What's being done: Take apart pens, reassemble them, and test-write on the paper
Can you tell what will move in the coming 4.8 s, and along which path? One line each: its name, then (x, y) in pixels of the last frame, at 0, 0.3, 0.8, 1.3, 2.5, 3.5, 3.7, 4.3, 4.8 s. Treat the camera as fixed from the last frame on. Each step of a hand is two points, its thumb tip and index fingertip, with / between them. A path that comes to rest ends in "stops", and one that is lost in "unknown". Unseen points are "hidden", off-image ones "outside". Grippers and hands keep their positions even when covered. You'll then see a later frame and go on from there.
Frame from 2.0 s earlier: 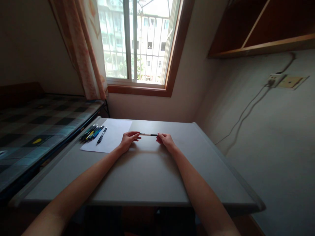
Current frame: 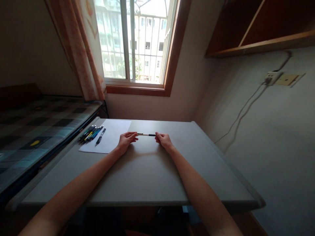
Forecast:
right hand: (155, 132)/(156, 140) (154, 133)/(154, 138) (154, 133)/(154, 136) stops

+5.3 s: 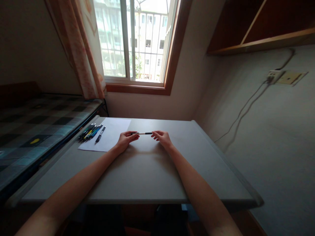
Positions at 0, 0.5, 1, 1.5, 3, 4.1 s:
right hand: (153, 132)/(152, 134) (154, 132)/(152, 131) (155, 130)/(154, 131) (158, 128)/(157, 128) (161, 127)/(160, 129) (159, 130)/(159, 130)

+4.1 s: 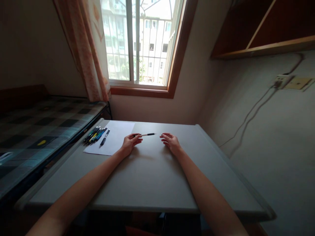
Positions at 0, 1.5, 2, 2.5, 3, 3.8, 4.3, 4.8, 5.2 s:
pen barrel with black grip: (145, 135) (141, 132) (141, 132) (146, 136) (153, 137) (154, 137) (154, 137) (157, 137) (162, 136)
small pen tip cone: (161, 136) (147, 138) stops
left hand: (140, 136)/(139, 134) (137, 134)/(137, 133) (137, 134)/(137, 133) (141, 138)/(141, 135) (144, 141)/(144, 137) (144, 141)/(144, 140) (145, 142)/(145, 141) (146, 142)/(147, 140) (142, 138)/(143, 138)
right hand: (163, 135)/(163, 134) (147, 138)/(147, 137) (151, 139)/(151, 137) (158, 138)/(157, 136) (163, 135)/(162, 133) (165, 134)/(163, 132) (164, 134)/(162, 132) (160, 136)/(159, 134) (165, 133)/(164, 133)

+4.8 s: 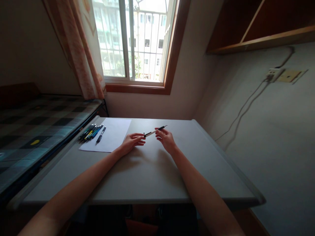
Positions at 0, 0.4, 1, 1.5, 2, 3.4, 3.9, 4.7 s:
pen barrel with black grip: (154, 132) (159, 131) (163, 133) (158, 131) (155, 135) (145, 137) (141, 135) (137, 137)
right hand: (157, 131)/(155, 129) (162, 127)/(160, 128) (162, 127)/(160, 128) (156, 132)/(153, 128) (154, 136)/(150, 132) (149, 138)/(150, 133) (153, 134)/(153, 135) (149, 139)/(149, 139)

